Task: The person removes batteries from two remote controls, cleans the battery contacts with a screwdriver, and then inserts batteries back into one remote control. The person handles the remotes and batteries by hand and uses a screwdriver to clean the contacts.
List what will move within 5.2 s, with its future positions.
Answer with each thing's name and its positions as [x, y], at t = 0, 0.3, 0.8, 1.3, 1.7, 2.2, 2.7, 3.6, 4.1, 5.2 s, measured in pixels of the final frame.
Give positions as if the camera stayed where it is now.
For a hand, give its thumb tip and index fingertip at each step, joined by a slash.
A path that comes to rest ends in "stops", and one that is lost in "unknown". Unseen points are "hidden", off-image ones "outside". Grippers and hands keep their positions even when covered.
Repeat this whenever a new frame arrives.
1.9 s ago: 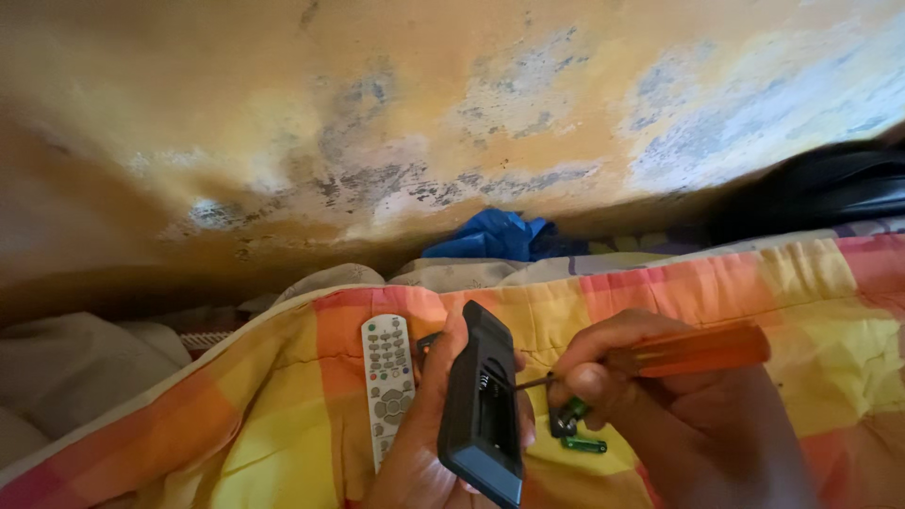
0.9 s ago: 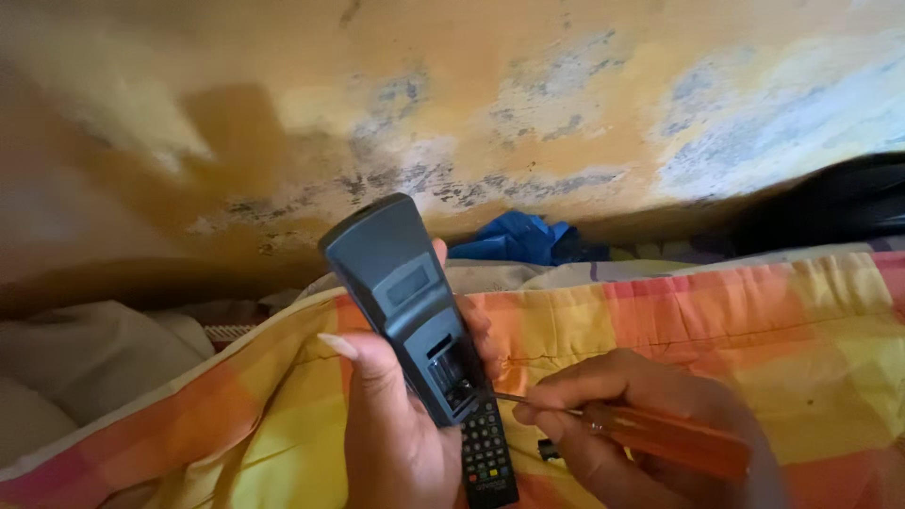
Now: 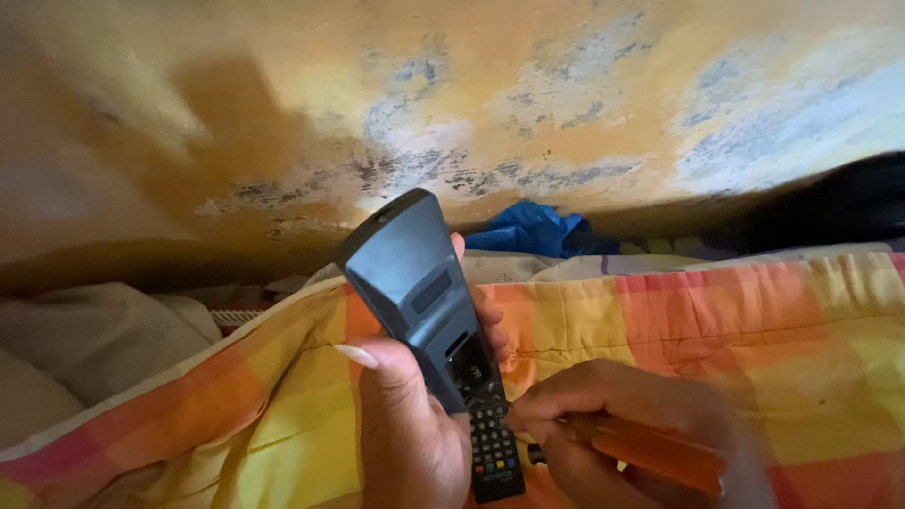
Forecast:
black remote with battery compartment: [424, 304] [422, 304] [429, 308] [452, 314] [449, 315] [441, 311] [439, 307] [480, 345] [499, 321] [504, 325]
orange-handled screwdriver: [611, 437] [610, 427] [611, 429] [604, 435] [595, 431] [600, 429] [605, 413] [652, 307] hidden hidden
green battery: hidden hidden hidden hidden hidden hidden hidden [616, 356] hidden [605, 335]
left hand: [341, 347]/[442, 255] [341, 348]/[442, 252] [354, 354]/[449, 263] [382, 364]/[469, 298] [378, 361]/[462, 278] [365, 345]/[457, 263] [362, 335]/[460, 255] [444, 304]/[494, 313] [448, 302]/[514, 291] [461, 308]/[507, 266]
right hand: [558, 438]/[545, 413] [560, 435]/[544, 410] [557, 437]/[541, 411] [554, 442]/[535, 419] [546, 435]/[530, 409] [550, 435]/[534, 415] [559, 422]/[546, 401] [629, 320]/[617, 339] [546, 358]/[550, 355] [635, 316]/[611, 296]

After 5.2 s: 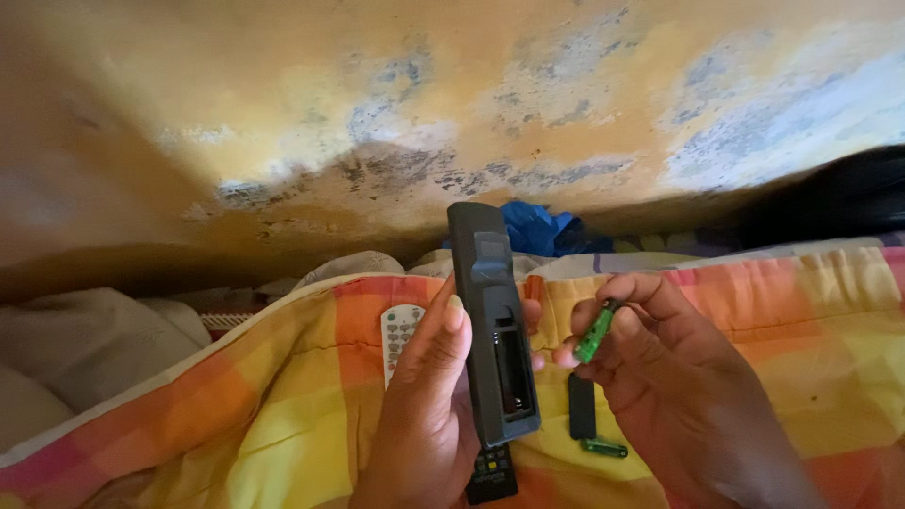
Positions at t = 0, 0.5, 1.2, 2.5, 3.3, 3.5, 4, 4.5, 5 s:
green battery: [595, 331] [519, 365] [508, 375] [522, 368] [520, 366] [526, 367] [525, 347] [516, 340] [516, 340]
green battery: [604, 448] [604, 448] [604, 448] [604, 448] [577, 347] [590, 340] [522, 357] [506, 347] [508, 349]
left hand: [447, 306]/[495, 263] [446, 303]/[513, 290] [446, 311]/[512, 302] [468, 314]/[511, 283] [471, 315]/[511, 287] [470, 313]/[512, 286] [466, 313]/[499, 284] [458, 317]/[487, 274] [460, 319]/[488, 276]
right hand: [625, 311]/[601, 292] [540, 358]/[549, 336] [529, 362]/[530, 335] [594, 458]/[603, 421] [607, 355]/[606, 344] [618, 341]/[600, 334] [529, 398]/[553, 377] [533, 387]/[541, 366] [532, 392]/[546, 362]

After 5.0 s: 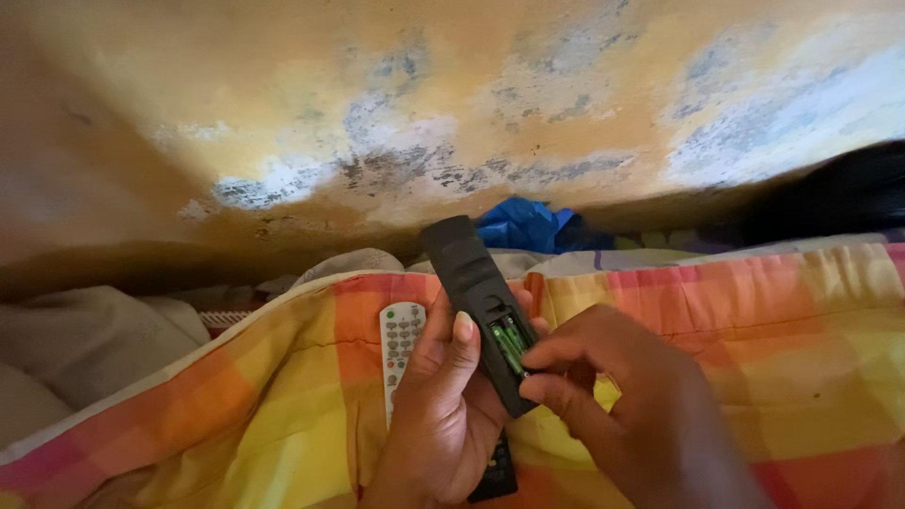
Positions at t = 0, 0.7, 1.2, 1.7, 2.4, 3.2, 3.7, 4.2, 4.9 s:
black remote with battery compartment: [484, 315] [501, 321] [499, 306] [504, 318] [501, 325] [501, 327] [504, 327] [495, 318] [489, 292]
green battery: [516, 339] [532, 349] [530, 335] [536, 329] [555, 322] [551, 323] [551, 326] [547, 327] [526, 332]
green battery: [508, 348] [521, 355] [519, 339] [529, 340] [550, 336] [546, 338] [552, 340] [537, 339] [511, 334]
left hand: [460, 317]/[488, 275] [484, 327]/[508, 293] [494, 325]/[505, 288] [513, 339]/[490, 278] [515, 342]/[498, 292] [513, 346]/[477, 291] [515, 339]/[488, 296] [496, 329]/[490, 290] [476, 319]/[506, 283]
right hand: [532, 391]/[546, 361] [538, 379]/[570, 380] [542, 352]/[545, 329] [554, 332]/[557, 318] [568, 344]/[559, 300] [561, 328]/[557, 294] [572, 309]/[565, 296] [586, 312]/[555, 311] [576, 389]/[595, 365]

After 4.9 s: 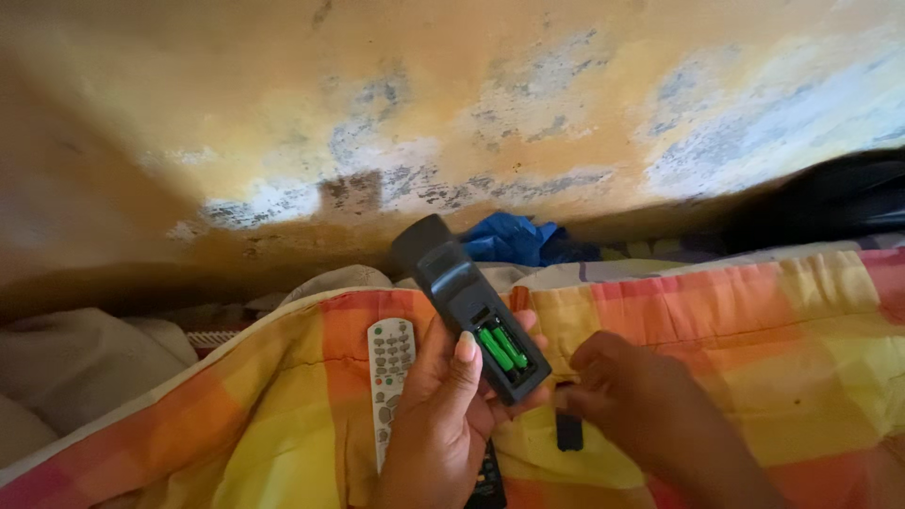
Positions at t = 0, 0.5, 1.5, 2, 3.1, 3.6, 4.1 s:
black remote with battery compartment: [472, 308] [488, 303] [513, 324] [508, 326] [569, 356] [560, 405] [570, 413]
black battery cover: [568, 417] [587, 373] [523, 381] [517, 383] hidden hidden hidden
left hand: [460, 336]/[489, 298] [457, 331]/[498, 297] [473, 343]/[510, 318] [494, 354]/[513, 317] [548, 410]/[515, 313] [492, 365]/[488, 310] [466, 396]/[460, 312]
right hand: [563, 401]/[581, 377] [589, 348]/[585, 334] [546, 365]/[544, 341] [539, 374]/[536, 331] [591, 340]/[566, 315] [564, 385]/[567, 323] [525, 299]/[540, 265]

